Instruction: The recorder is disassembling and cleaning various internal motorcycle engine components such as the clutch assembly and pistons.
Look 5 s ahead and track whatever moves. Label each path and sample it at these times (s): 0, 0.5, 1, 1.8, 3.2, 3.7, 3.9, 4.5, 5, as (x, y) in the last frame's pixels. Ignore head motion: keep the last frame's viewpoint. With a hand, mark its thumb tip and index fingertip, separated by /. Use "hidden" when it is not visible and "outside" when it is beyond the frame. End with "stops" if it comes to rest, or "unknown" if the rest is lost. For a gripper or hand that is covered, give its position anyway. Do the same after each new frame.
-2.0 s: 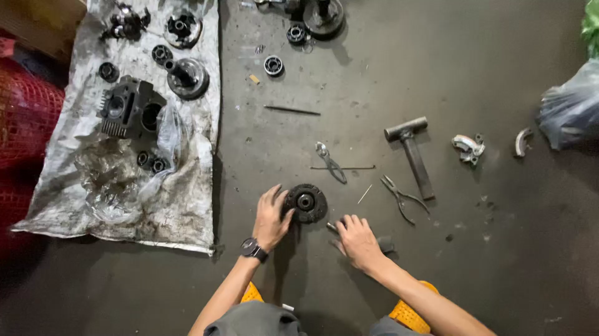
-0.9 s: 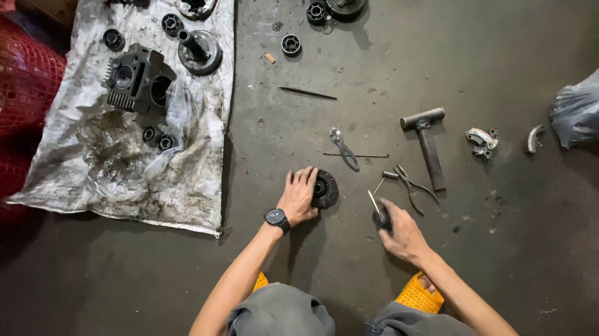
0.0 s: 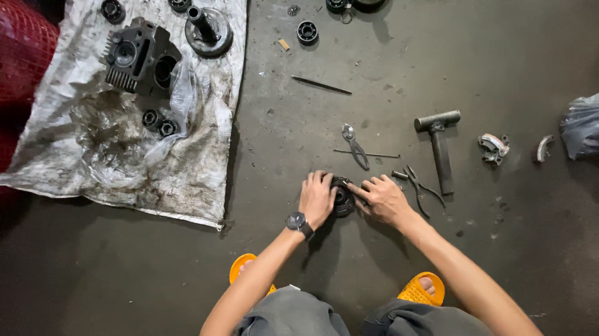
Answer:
dark-handled pin tool: (362, 200) (371, 200) (378, 201) hidden (390, 207) (378, 198) (375, 202) (368, 211) (363, 217)
left hand: (335, 190)/(330, 175) (339, 177)/(335, 172) (343, 195)/(344, 168) (339, 216)/(323, 191) (341, 223)/(363, 181) (347, 214)/(324, 185) (336, 205)/(319, 181) (330, 177)/(329, 173) (337, 180)/(336, 174)
right hand: (356, 201)/(350, 184) (353, 190)/(345, 178) (375, 183)/(370, 188) (355, 202)/(353, 188) (382, 187)/(378, 192) (367, 195)/(368, 185) (354, 192)/(352, 180) (355, 189)/(341, 178) (354, 183)/(351, 187)

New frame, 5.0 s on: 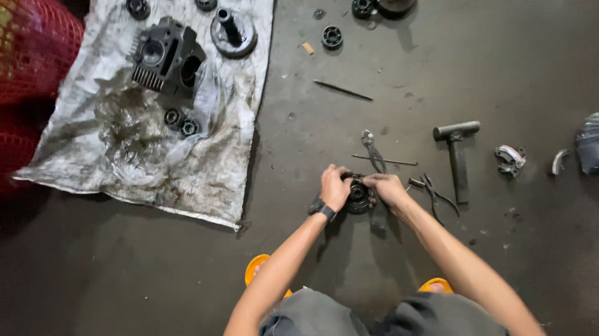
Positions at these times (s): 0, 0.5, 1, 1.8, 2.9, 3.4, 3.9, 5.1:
round black clutch assembly: (358, 194) (349, 196) (348, 184) (356, 184) (356, 185) (362, 194) (362, 185) (355, 181)
dark-handled pin tool: (378, 217) (413, 230) (454, 245) stops
slip-joint pliers: (373, 151) (373, 151) (414, 146) (371, 212) (363, 209) (417, 215) (379, 221) (369, 209)
left hand: (350, 178)/(349, 172) (340, 221)/(355, 175) (358, 208)/(331, 164) (354, 204)/(352, 164) (355, 180)/(347, 179) (371, 209)/(355, 169) (362, 207)/(354, 165) (362, 191)/(356, 190)
right hand: (367, 182)/(363, 185) (395, 199)/(406, 188) (408, 141)/(422, 132) (370, 222)/(384, 231) (360, 217)/(365, 219) (401, 218)/(404, 217) (378, 227)/(385, 235) (366, 214)/(370, 211)

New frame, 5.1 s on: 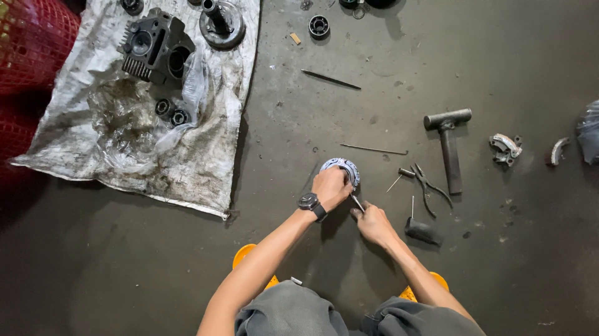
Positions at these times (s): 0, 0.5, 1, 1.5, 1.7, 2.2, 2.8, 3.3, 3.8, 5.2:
round black clutch assembly: (342, 175) (341, 185) (347, 178) (344, 178) (347, 178) (346, 176) (345, 182) (345, 181) (343, 182) (349, 188)
slip-joint pliers: (358, 203) (376, 215) (381, 208) (363, 205) (364, 204) (358, 203) (366, 210) (441, 145) (437, 152) (437, 152)
steel T-shaped hammer: (449, 143) (449, 143) (449, 143) (449, 143) (449, 143) (449, 143) (449, 143) (449, 143) (411, 177) (397, 212)
left hand: (349, 185)/(343, 184) (323, 164)/(312, 146) (332, 193)/(346, 156) (344, 199)/(341, 157) (344, 201)/(342, 158) (351, 187)/(343, 185) (314, 153)/(306, 152) (341, 185)/(330, 160) (351, 201)/(337, 159) (345, 166)/(341, 161)
right hand: (355, 209)/(361, 207) (380, 225)/(395, 229) (380, 216)/(383, 220) (362, 214)/(373, 221) (360, 210)/(370, 215) (357, 212)/(363, 210) (370, 216)/(382, 221) (444, 148)/(461, 143) (406, 194)/(418, 172) (392, 229)/(400, 212)

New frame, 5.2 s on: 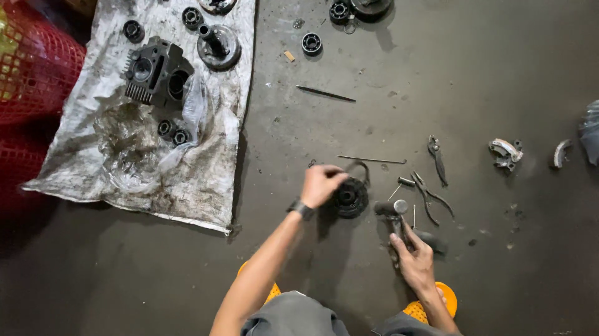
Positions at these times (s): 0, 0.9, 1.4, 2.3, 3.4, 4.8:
round black clutch assembly: (348, 197) (347, 194) (349, 198) (341, 198) (348, 192) (328, 187)
steel T-shaped hammer: (397, 221) (362, 209) (363, 205) (394, 215) (363, 206) (469, 194)
needle-nose pliers: (426, 193) (426, 193) (426, 193) (426, 193) (426, 193) (414, 187)
dark three-lobed ring plate: (355, 173) (310, 162) stops
thin dark retaining ring: hidden hidden hidden (344, 162) (304, 146) (304, 146)
left hand: (343, 175)/(340, 170) (352, 218)/(336, 174) (356, 217)/(342, 174) (335, 164)/(331, 163) (356, 216)/(337, 169) (319, 191)/(309, 170)
right hand: (393, 238)/(401, 219) (363, 226)/(366, 199) (366, 223)/(368, 195) (391, 232)/(400, 212) (366, 226)/(367, 196) (414, 198)/(418, 188)

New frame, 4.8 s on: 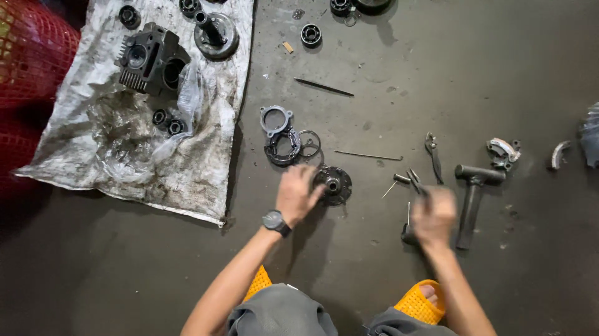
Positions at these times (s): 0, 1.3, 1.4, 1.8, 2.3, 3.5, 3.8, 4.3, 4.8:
round black clutch assembly: (332, 185) (339, 188) (339, 187) (337, 187) (345, 187) (343, 195) (335, 199) (330, 203) (317, 202)
slip-joint pliers: (434, 155) (434, 155) (434, 155) (434, 155) (434, 155) (434, 155) (434, 155) (399, 151) (364, 148)
needle-nose pliers: (418, 187) (422, 190) (422, 190) (422, 190) (422, 190) (422, 190) (421, 182) (416, 137) (363, 145)
left hand: (322, 188)/(313, 167) (337, 198)/(338, 186) (337, 198)/(337, 186) (340, 202)/(340, 195) (340, 198)/(343, 183) (339, 204)/(338, 176) (328, 203)/(332, 182) (320, 207)/(326, 186) (309, 208)/(317, 188)
right hand: (419, 199)/(422, 188) (346, 207)/(347, 201) (347, 207)/(348, 201) (350, 204)/(351, 194) (351, 206)/(355, 203) (364, 190)/(365, 184) (417, 198)/(433, 184) (413, 154)/(426, 142) (372, 158)/(373, 145)

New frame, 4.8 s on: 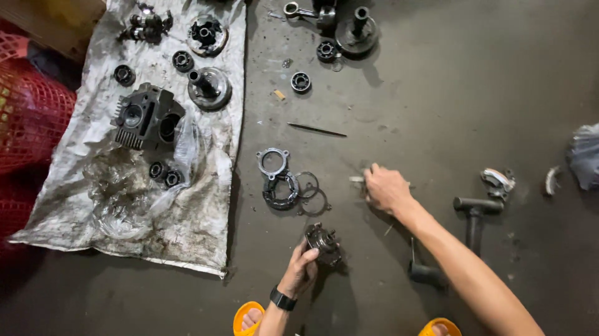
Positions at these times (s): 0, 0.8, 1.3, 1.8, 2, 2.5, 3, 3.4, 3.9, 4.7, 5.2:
round black clutch assembly: (323, 245) (327, 226) (349, 279) (441, 328) (461, 311) (371, 275) (550, 293) outside outside outside hidden
small metal sleeve: (406, 214) (406, 214) (406, 214) (406, 214) (406, 214) (518, 264) outside outside outside outside hidden
slip-joint pliers: (364, 182) (396, 203) (549, 266) (565, 262) (572, 260) stops
needle-nose pliers: (362, 179) (392, 199) (544, 260) (572, 266) (585, 269) stops
thin hooked metal rod: (377, 194) (388, 205) hidden hidden hidden hidden hidden hidden hidden hidden hidden
dark pointed metal punch: (316, 130) (390, 202) hidden hidden hidden hidden hidden hidden hidden hidden hidden
left hand: (315, 251)/(321, 227) (314, 225)/(329, 220) (347, 281)/(350, 268) (433, 321)/(428, 329) (462, 307)/(461, 300) (363, 279)/(370, 266) (563, 322)/(545, 250) outside outside outside/(594, 284) outside
right hand: (372, 191)/(372, 178) (412, 224)/(414, 214) (534, 275)/(560, 268) (556, 255)/(571, 233) (515, 249)/(512, 228) (396, 228)/(394, 212) (561, 315)/(551, 304) outside outside outside outside

